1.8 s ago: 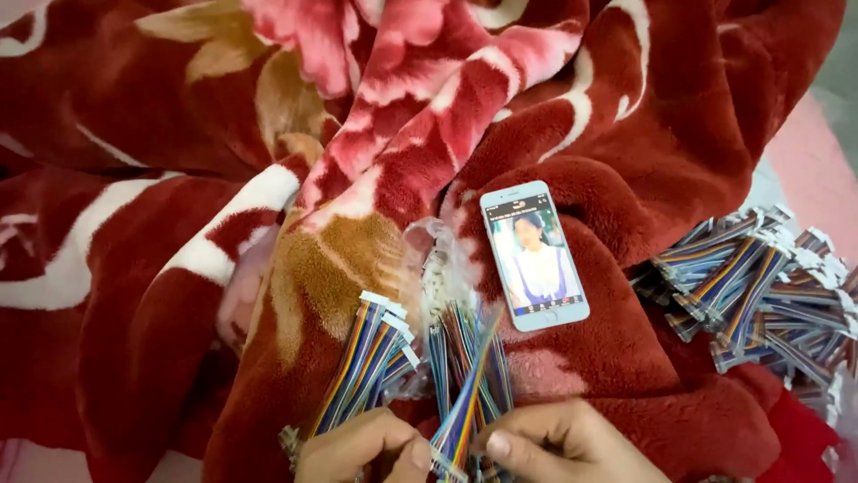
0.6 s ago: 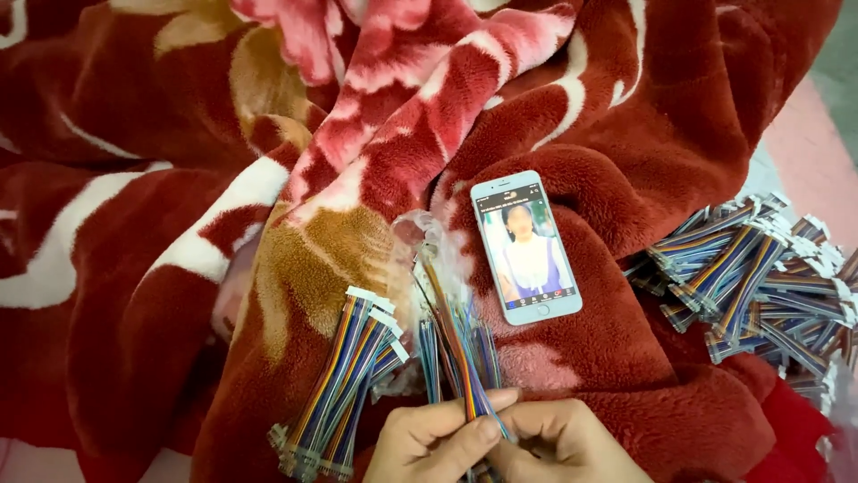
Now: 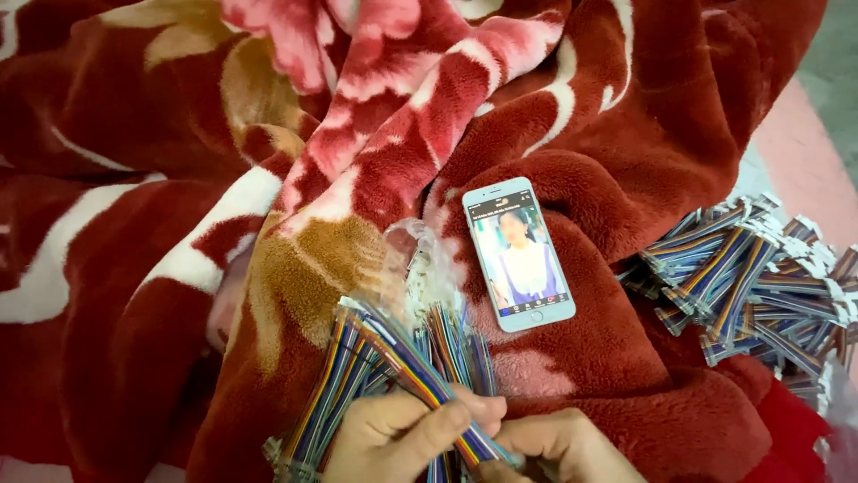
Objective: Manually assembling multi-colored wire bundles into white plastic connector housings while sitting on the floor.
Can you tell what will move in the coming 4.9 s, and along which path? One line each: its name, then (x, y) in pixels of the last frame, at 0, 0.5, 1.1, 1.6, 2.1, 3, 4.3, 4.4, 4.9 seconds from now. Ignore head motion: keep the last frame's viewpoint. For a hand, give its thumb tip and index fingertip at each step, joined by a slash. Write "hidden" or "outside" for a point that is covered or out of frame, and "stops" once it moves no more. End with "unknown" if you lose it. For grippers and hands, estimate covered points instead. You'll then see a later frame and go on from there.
rainbow ribbon cable: (421, 380) (411, 459) outside outside (427, 459) (424, 481) outside stops
white plastic connector housing: hidden hidden hidden hidden (532, 406) (478, 416) (494, 436) (497, 437) (490, 435)
left hand: (455, 413)/(484, 419) (419, 414)/(440, 413) (481, 459)/(485, 477) (484, 454)/(485, 473) (445, 407)/(461, 392) (461, 444)/(474, 459) (469, 464)/outside (470, 464)/outside (466, 463)/outside
right hand: (486, 475)/outside (512, 445)/(477, 451) (493, 422)/(484, 439) (501, 398)/(467, 428) (529, 383)/(480, 341) (499, 436)/(468, 370) (513, 442)/(485, 426) (515, 444)/(486, 428) (504, 442)/(482, 431)

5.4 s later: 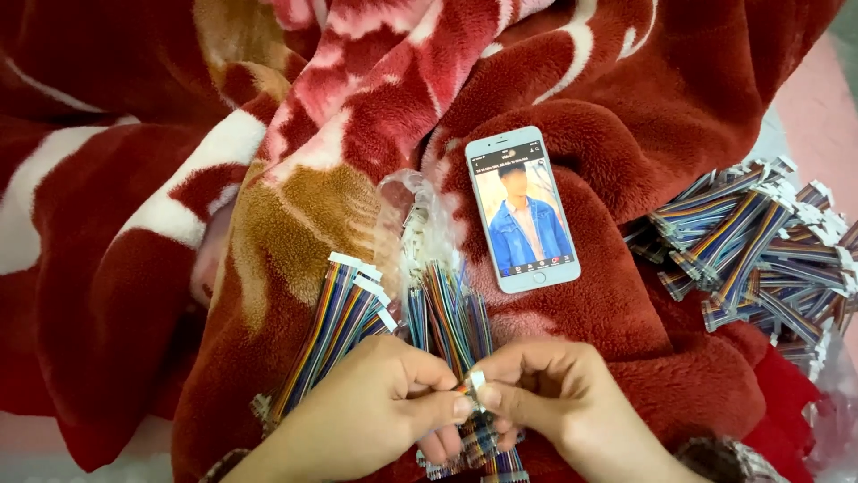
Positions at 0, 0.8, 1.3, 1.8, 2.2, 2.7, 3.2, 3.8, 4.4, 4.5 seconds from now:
rainbow ribbon cable: (436, 409) (435, 416) (436, 402) (432, 396) (435, 393) (331, 352) (334, 329) stops
white plastic connector housing: (479, 388) (472, 391) (479, 386) (482, 375) (479, 372) (365, 277) (366, 267) stops
handful of white connector housings: hidden hidden hidden hidden hidden hidden hidden hidden (481, 247) (501, 308)
left hand: (456, 412)/(451, 441) (444, 406)/(430, 443) (454, 411)/(439, 424) (446, 409)/(440, 413) (447, 411)/(439, 416) (335, 323)/(321, 275) (348, 331)/(338, 284) (346, 335)/(343, 294) (432, 431)/(434, 391) (429, 435)/(436, 406)
right hand: (486, 402)/(474, 396) (481, 404)/(472, 397) (485, 394)/(477, 388) (487, 380)/(476, 377) (487, 379)/(473, 373) (430, 300)/(405, 284) (400, 254)/(403, 230) (390, 242)/(399, 234) (483, 215)/(463, 217) (473, 256)/(499, 295)

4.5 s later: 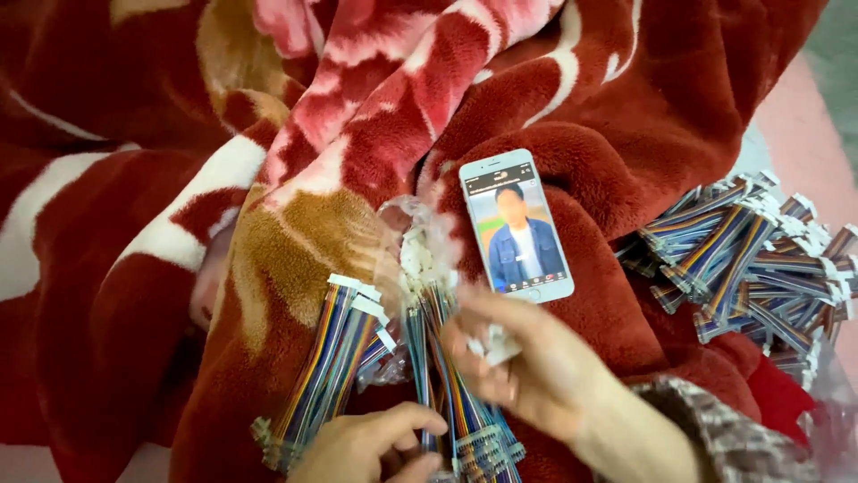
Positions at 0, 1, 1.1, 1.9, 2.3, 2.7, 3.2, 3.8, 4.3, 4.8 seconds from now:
rainbow ribbon cable: (426, 382) (396, 376) (397, 363) (423, 356) (397, 378) (430, 462) (445, 472) (446, 473) (443, 473) (437, 471)
handful of white connector housings: (496, 345) hidden hidden (520, 449) (509, 474) (530, 435) (520, 433) (520, 434) (524, 433) (527, 435)
left hand: (427, 469)/(433, 438) (429, 420)/(450, 400) (432, 412)/(440, 403) (458, 408)/(481, 391) (388, 354)/(417, 355) (451, 426)/(462, 435) (478, 438)/(481, 453) (476, 426)/(487, 442) (470, 429)/(484, 444) (465, 420)/(476, 434)
right hand: (468, 294)/(494, 332) (477, 437)/(474, 476) (477, 449)/(475, 480) (484, 460)/outside (458, 478)/outside (501, 405)/(472, 433) (484, 387)/(462, 410) (493, 384)/(464, 404) (490, 380)/(460, 406) (496, 384)/(460, 395)

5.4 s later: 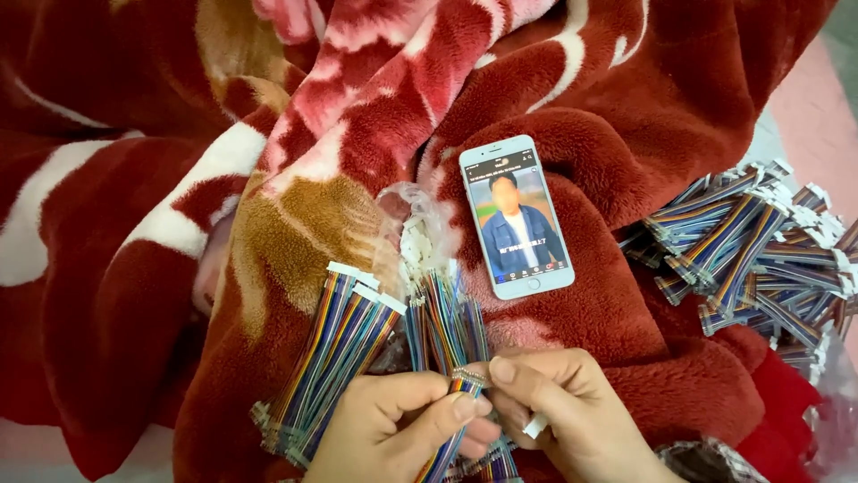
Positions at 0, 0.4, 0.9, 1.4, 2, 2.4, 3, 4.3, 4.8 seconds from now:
rainbow ribbon cable: (441, 456) (440, 460) (440, 455) (400, 450) (432, 460) (425, 453) (402, 458) (433, 455) (411, 466)
handful of white connector housings: (535, 425) (527, 428) (523, 408) (510, 385) (511, 384) (513, 391) (532, 393) (526, 400) (535, 393)
white plastic connector housing: hidden hidden hidden (481, 370) (472, 403) (466, 403) (474, 414) (478, 410) (494, 410)
left hand: (465, 411)/(479, 431) (470, 418)/(481, 436) (470, 404)/(477, 415) (429, 396)/(447, 413) (456, 438)/(464, 460) (455, 431)/(466, 451) (440, 420)/(451, 442) (463, 439)/(469, 462) (468, 445)/(460, 476)
right hand: (503, 369)/(512, 424) (489, 374)/(479, 411) (484, 370)/(464, 382) (498, 377)/(460, 343) (490, 398)/(465, 361) (500, 409)/(457, 388) (498, 418)/(479, 405) (495, 434)/(469, 407) (514, 423)/(480, 401)

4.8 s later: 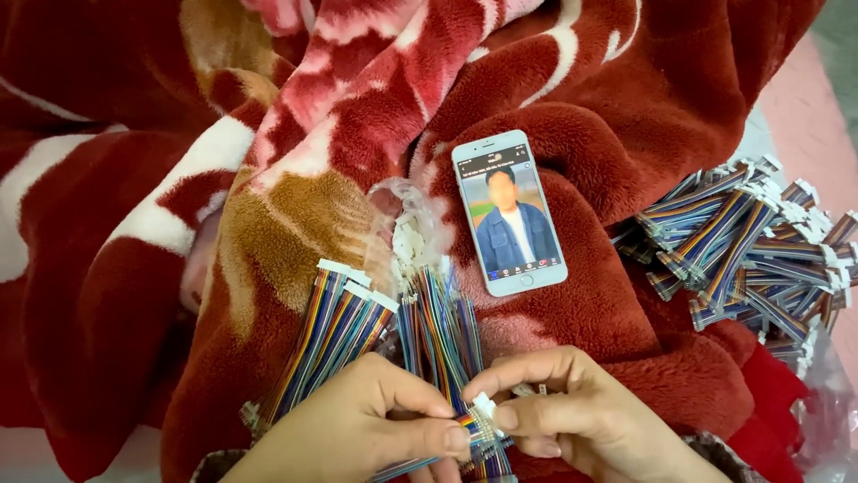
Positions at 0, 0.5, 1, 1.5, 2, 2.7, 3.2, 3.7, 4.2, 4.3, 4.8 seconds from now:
rainbow ribbon cable: (402, 467) (396, 461) (413, 436) (423, 422) (425, 419) (425, 415) (425, 421) (414, 402) (419, 393) (422, 394) (445, 384)
handful of white connector housings: (528, 392) (528, 390) (527, 389) (523, 383) (519, 388) (517, 391) (510, 389) (514, 379) (509, 372) (512, 368) (512, 362)
white plastic connector housing: (487, 409) (480, 406) (475, 406) (470, 400) (465, 395) (465, 396) (463, 396) (466, 383) (465, 375) (470, 371) (470, 368)
left hand: (460, 445)/(453, 476) (450, 440)/(447, 468) (445, 437)/(437, 460) (444, 432)/(438, 453) (439, 424)/(449, 448) (434, 422)/(412, 461) (436, 418)/(412, 454) (427, 417)/(410, 429) (432, 405)/(432, 386) (443, 417)/(435, 385) (448, 411)/(447, 390)
right hand: (507, 422)/(473, 400) (498, 421)/(469, 401) (492, 416)/(468, 401) (484, 413)/(468, 402) (476, 409)/(464, 398) (472, 411)/(462, 402) (469, 410)/(459, 404) (475, 394)/(463, 383) (474, 382)/(464, 375) (478, 377)/(466, 366) (481, 372)/(468, 357)

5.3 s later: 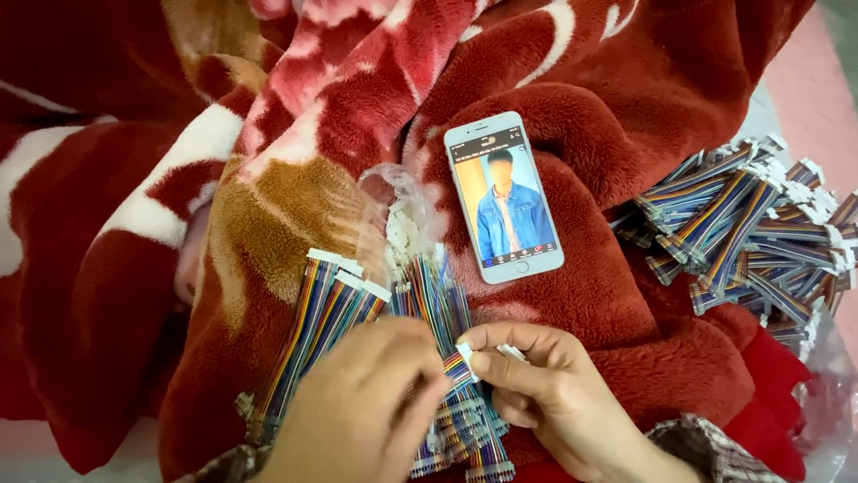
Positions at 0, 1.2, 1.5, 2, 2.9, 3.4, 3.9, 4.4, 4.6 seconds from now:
rainbow ribbon cable: (449, 374) (432, 383) (434, 381) (401, 385) (324, 346) stops
handful of white connector housings: (511, 353) (509, 358) (508, 357) (523, 341) (523, 360) (523, 372) (513, 385) (502, 401) (504, 395)
white plastic connector housing: (466, 358) (462, 363) (462, 361) (472, 341) (359, 267) stops
rainbow ribbon cable: hidden hidden hidden (405, 366) (409, 361) (429, 369) (505, 316) (464, 316) (416, 325)
left hand: (442, 388)/(437, 371) (423, 390)/(419, 385) (424, 386)/(421, 381) (375, 415)/(375, 407) (467, 428)/(444, 403) (403, 406)/(405, 390) (474, 406)/(474, 368) (467, 439)/(459, 368) (449, 419)/(451, 339)
right hand: (482, 362)/(467, 349) (474, 371)/(462, 360) (472, 371)/(462, 358) (482, 351)/(468, 340) (502, 335)/(476, 343) (475, 373)/(459, 398) (487, 395)/(469, 412) (469, 415)/(428, 392) (467, 421)/(433, 399)

